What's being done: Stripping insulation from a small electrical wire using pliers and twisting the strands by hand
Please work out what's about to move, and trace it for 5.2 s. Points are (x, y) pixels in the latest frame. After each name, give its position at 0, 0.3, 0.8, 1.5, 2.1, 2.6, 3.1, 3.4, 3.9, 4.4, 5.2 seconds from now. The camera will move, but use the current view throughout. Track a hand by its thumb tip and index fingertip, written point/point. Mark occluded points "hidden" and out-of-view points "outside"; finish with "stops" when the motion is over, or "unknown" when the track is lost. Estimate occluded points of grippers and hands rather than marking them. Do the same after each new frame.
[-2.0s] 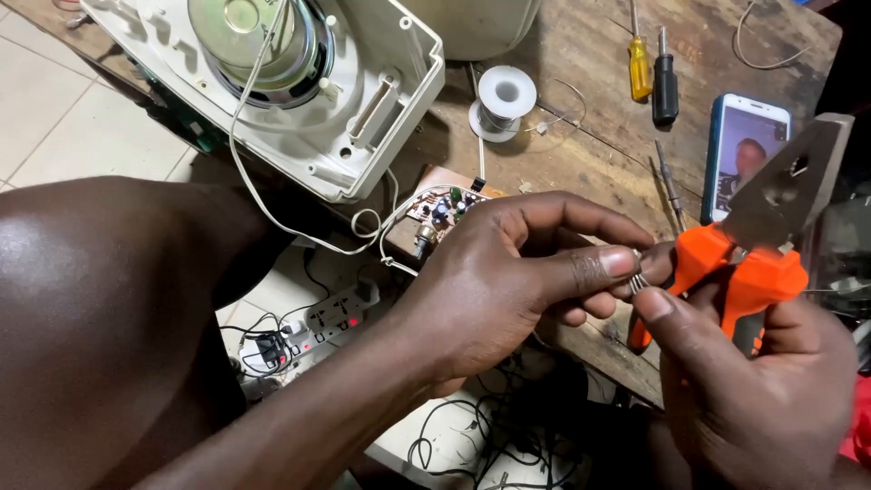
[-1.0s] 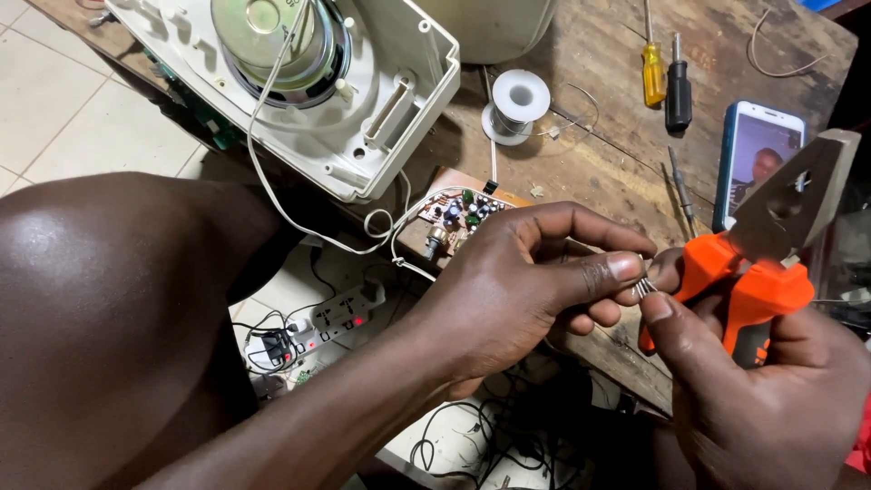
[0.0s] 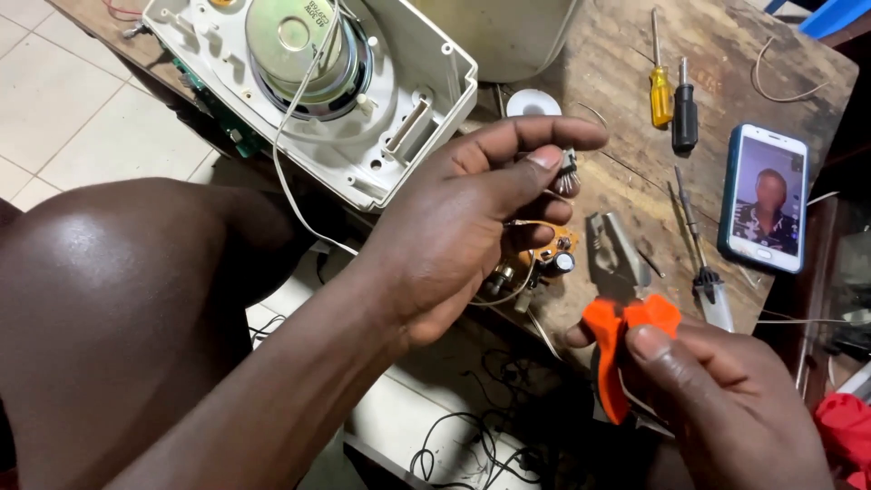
orange-handled pliers: (627, 309) (620, 309) (616, 309) (607, 302) (588, 289) (568, 287) (564, 287) (567, 286) (568, 287) (588, 288) (785, 279)
small black component with metal leads: (568, 169) (575, 191) (577, 196) (575, 188) (575, 167) (566, 161) (563, 155) (566, 153) (563, 154) (561, 155) (639, 256)
left hand: (556, 158)/(604, 143) (565, 176)/(615, 176) (567, 179)/(614, 181) (564, 174)/(612, 178) (563, 168)/(614, 147) (554, 160)/(606, 146) (553, 152)/(605, 137) (547, 149)/(607, 131) (546, 152)/(599, 129) (548, 147)/(598, 123) (639, 262)/(634, 250)
right hand: (636, 321)/(586, 321) (625, 330)/(573, 338) (621, 329)/(568, 349) (613, 318)/(565, 344) (602, 302)/(539, 319) (571, 307)/(541, 352) (623, 304)/(567, 391) (639, 298)/(594, 386) (611, 312)/(522, 313) (618, 314)/(543, 317) (678, 302)/(690, 289)

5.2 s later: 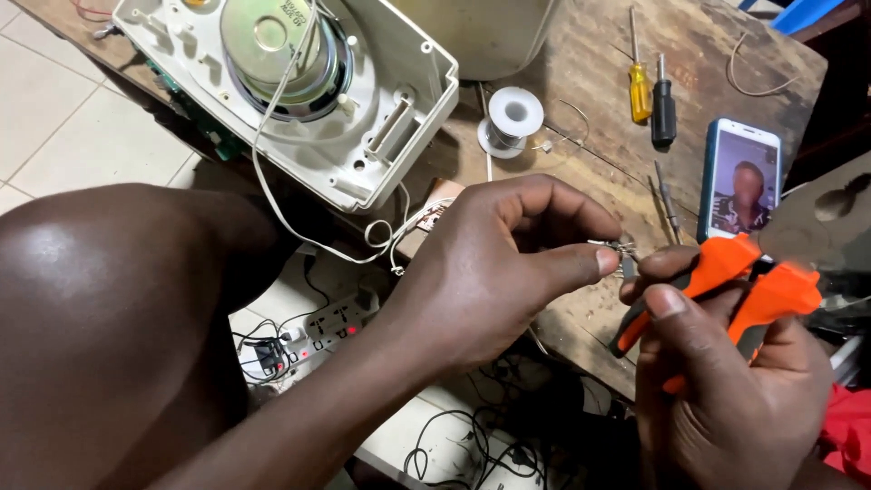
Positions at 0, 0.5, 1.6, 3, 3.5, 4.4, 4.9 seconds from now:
orange-handled pliers: (759, 268) (762, 265) (708, 267) (718, 267) (619, 297) (613, 306) (596, 297)
small black component with metal leads: (619, 249) (629, 251) (618, 265) (611, 235) (580, 173) (586, 198) (577, 183)
left hand: (620, 255)/(615, 244) (629, 264)/(616, 255) (549, 272)/(576, 291) (605, 240)/(590, 242) (577, 162)/(591, 147) (589, 175)/(612, 158) (582, 162)/(608, 142)
right hand: (659, 294)/(670, 280) (664, 285)/(684, 270) (624, 289)/(637, 282) (638, 287)/(643, 289) (623, 328)/(571, 341) (626, 327)/(573, 363) (614, 317)/(551, 363)

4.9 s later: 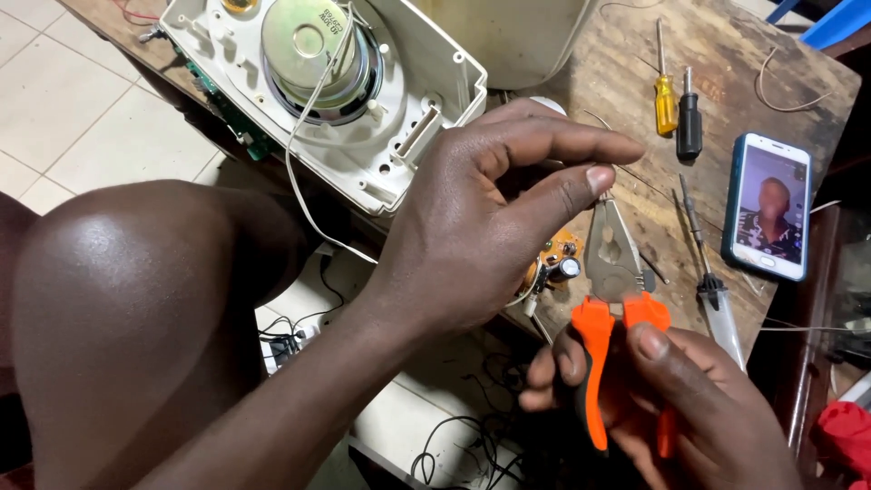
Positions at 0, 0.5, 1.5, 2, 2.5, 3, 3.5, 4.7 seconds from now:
orange-handled pliers: (616, 306) (597, 298) (614, 307) (613, 309) (615, 306) (603, 301) (605, 305) (649, 323)
small black component with metal leads: (606, 192) (601, 176) (605, 183) (604, 179) (605, 181) (601, 172) (608, 174) (612, 162)
left hand: (612, 171)/(638, 153) (604, 157)/(631, 137) (607, 165)/(636, 143) (602, 159)/(637, 132) (603, 164)/(638, 138) (598, 156)/(636, 126) (608, 153)/(643, 128) (598, 155)/(624, 137)
right hand: (635, 326)/(568, 370) (619, 315)/(561, 353) (657, 329)/(570, 350) (642, 337)/(557, 379) (631, 324)/(572, 364) (606, 325)/(569, 359) (609, 332)/(571, 372) (737, 331)/(697, 421)

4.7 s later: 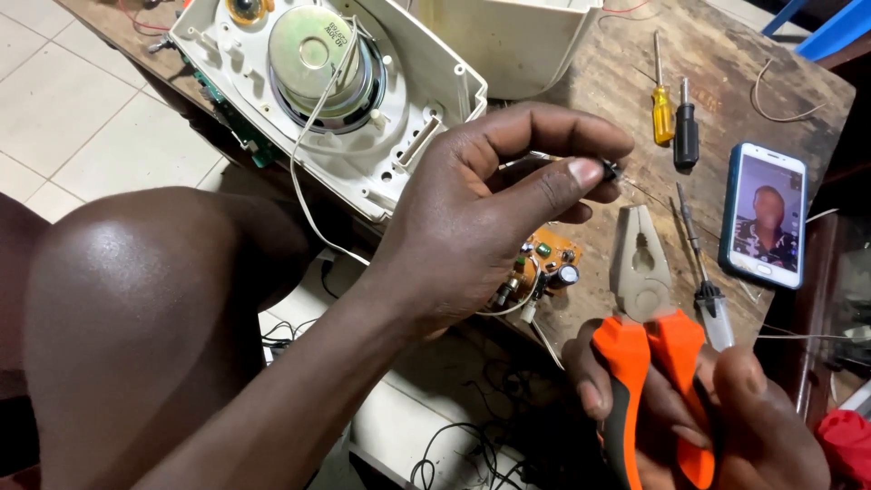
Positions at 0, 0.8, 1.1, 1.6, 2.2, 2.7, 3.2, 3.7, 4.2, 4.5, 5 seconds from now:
orange-handled pliers: (646, 328) (646, 329) (644, 329) (641, 327) (642, 331) (623, 336) (631, 335) (631, 334) (628, 331) (629, 332) (609, 329)
small black component with metal leads: (610, 171) (622, 181) (622, 183) (624, 184) (629, 187) (626, 182) (615, 179) (618, 188) (619, 191) (620, 195) (611, 195)
left hand: (596, 165)/(621, 147) (603, 178)/(631, 161) (596, 179)/(630, 162) (602, 175)/(634, 168) (608, 177)/(641, 169) (603, 168)/(636, 160) (604, 165)/(645, 146) (612, 174)/(648, 153) (612, 177)/(646, 158) (616, 177)/(651, 159) (608, 174)/(637, 152)
right hand: (732, 335)/(695, 425) (711, 375)/(586, 431) (687, 366)/(585, 427) (691, 365)/(590, 428) (651, 347)/(587, 442) (658, 372)/(549, 430) (664, 370)/(560, 424) (651, 368)/(563, 428) (625, 358)/(569, 428) (618, 354)/(572, 433) (620, 361)/(537, 407)

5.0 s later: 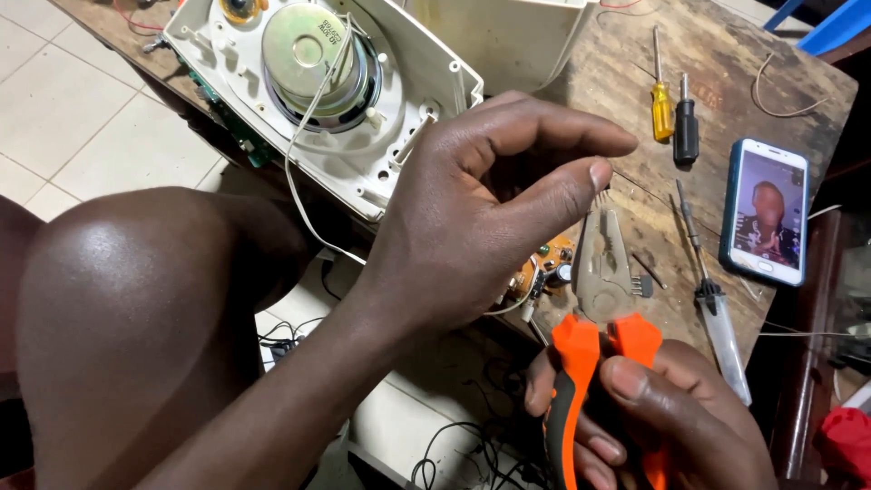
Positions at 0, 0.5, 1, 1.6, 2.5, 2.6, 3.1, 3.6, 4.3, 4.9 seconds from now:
orange-handled pliers: (604, 328) (608, 330) (605, 329) (604, 332) (605, 325) (606, 325) (607, 326) (600, 325) (762, 301) (836, 316)
small black component with metal leads: (603, 192) (594, 187) (593, 196) (594, 193) (595, 188) (595, 188) (594, 192) (594, 183) (658, 251) (677, 291)
left hand: (600, 170)/(629, 148) (587, 167)/(611, 152) (589, 174)/(610, 169) (592, 177)/(610, 175) (600, 168)/(611, 153) (601, 167)/(610, 154) (601, 167)/(610, 154) (599, 163)/(608, 151) (642, 237)/(664, 227) (657, 272)/(678, 268)
right hand: (614, 360)/(533, 406) (625, 360)/(541, 410) (605, 359)/(545, 413) (591, 352)/(554, 436) (616, 356)/(540, 410) (613, 351)/(545, 410) (600, 343)/(544, 420) (610, 352)/(532, 403) (696, 337)/(674, 330) (683, 323)/(730, 365)

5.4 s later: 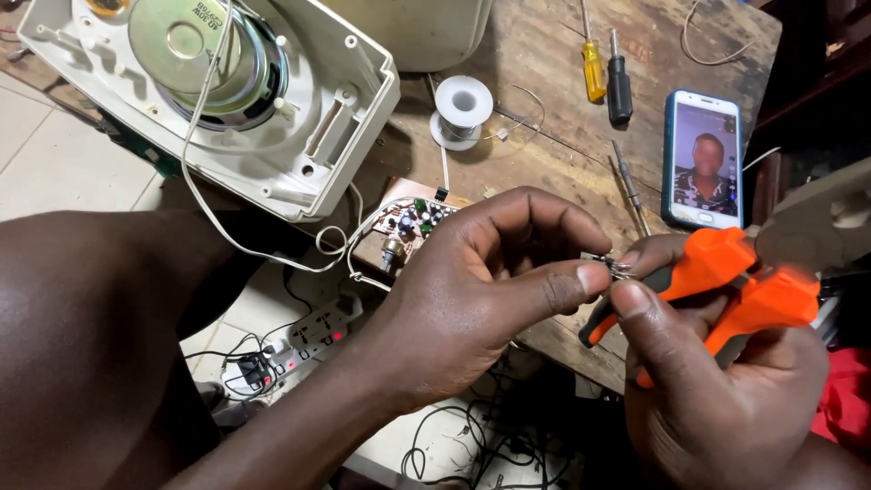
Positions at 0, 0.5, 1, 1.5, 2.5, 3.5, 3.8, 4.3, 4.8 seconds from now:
orange-handled pliers: (753, 272) (733, 258) (602, 246) (579, 244) (576, 251) stops
small black component with metal leads: (610, 265) (606, 258) (526, 172) (577, 221) (590, 271) (580, 273) (576, 271) (588, 263) (581, 271)
left hand: (603, 277)/(598, 250) (591, 267)/(593, 253) (517, 176)/(515, 178) (568, 233)/(571, 210) (578, 272)/(581, 253) (570, 274)/(575, 257) (577, 262)/(569, 253) (577, 260)/(572, 241) (567, 274)/(571, 274)
right hand: (627, 287)/(650, 276) (632, 287)/(649, 361) (593, 273)/(615, 290) (551, 269)/(583, 269) (622, 283)/(597, 261) (595, 276)/(589, 282) (590, 265)/(588, 271) (596, 270)/(595, 266) (586, 272)/(596, 268)

